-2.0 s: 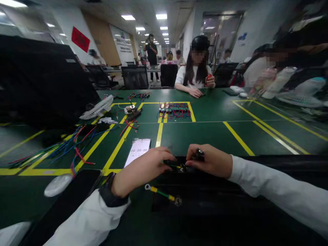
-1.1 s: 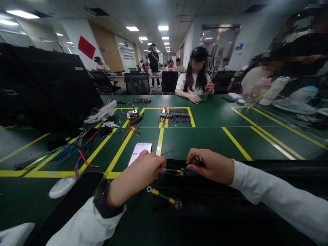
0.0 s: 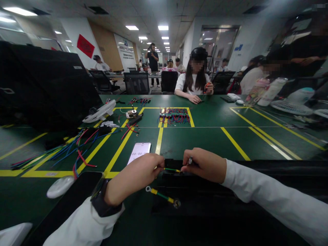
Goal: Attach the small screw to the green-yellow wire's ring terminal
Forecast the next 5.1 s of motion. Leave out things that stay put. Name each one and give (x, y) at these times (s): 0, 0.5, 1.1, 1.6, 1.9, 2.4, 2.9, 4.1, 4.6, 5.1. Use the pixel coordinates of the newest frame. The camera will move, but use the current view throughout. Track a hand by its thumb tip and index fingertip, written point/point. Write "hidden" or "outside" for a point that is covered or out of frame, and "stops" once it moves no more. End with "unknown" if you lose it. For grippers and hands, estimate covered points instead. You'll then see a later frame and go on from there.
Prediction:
small metal wrench: (189, 163) (194, 159) (193, 160) (192, 161) (193, 161) (192, 160) (191, 162) (191, 162) (192, 161) (193, 158)
right hand: (182, 169)/(185, 166) (191, 165)/(189, 163) (189, 167)/(188, 163) (187, 167)/(187, 164) (189, 168)/(187, 168) (188, 163)/(190, 161) (187, 167)/(188, 164) (185, 168)/(187, 164) (189, 167)/(187, 167) (188, 162)/(190, 161)

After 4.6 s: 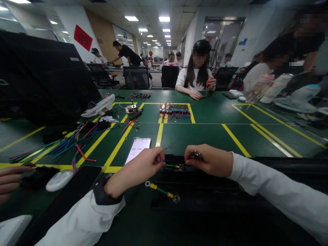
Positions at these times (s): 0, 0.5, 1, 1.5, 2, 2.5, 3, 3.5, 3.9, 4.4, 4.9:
small metal wrench: (193, 156) (194, 153) (192, 157) (193, 154) (193, 155) (194, 156) (195, 148) (192, 158) (193, 157) (195, 153) (191, 157)
right hand: (189, 163)/(187, 163) (189, 157)/(191, 156) (188, 163)/(187, 163) (189, 160)/(188, 162) (189, 162)/(189, 161) (189, 163)/(187, 165) (191, 154)/(190, 154) (187, 164)/(188, 163) (188, 162)/(186, 165) (189, 158)/(190, 158) (185, 161)/(186, 162)

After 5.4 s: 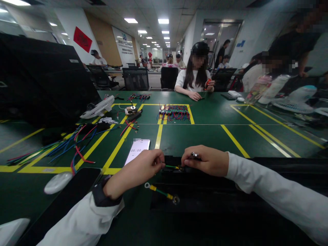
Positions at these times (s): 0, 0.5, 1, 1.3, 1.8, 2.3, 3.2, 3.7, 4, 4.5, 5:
small metal wrench: (191, 158) (194, 158) (193, 160) (192, 158) (196, 151) (191, 158) (197, 148) (192, 159) (193, 159) (194, 150) (191, 160)
right hand: (186, 163)/(183, 167) (190, 163)/(188, 163) (188, 165)/(185, 166) (188, 164)/(184, 168) (191, 156)/(190, 157) (186, 165)/(185, 165) (191, 154)/(191, 155) (187, 165)/(186, 165) (189, 165)/(184, 167) (189, 156)/(187, 158) (186, 165)/(184, 166)

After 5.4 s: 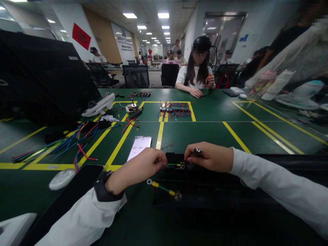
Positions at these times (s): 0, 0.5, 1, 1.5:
left hand: (164, 163)/(166, 166) (164, 164)/(166, 167) (164, 162)/(166, 162) (165, 167)/(169, 160)

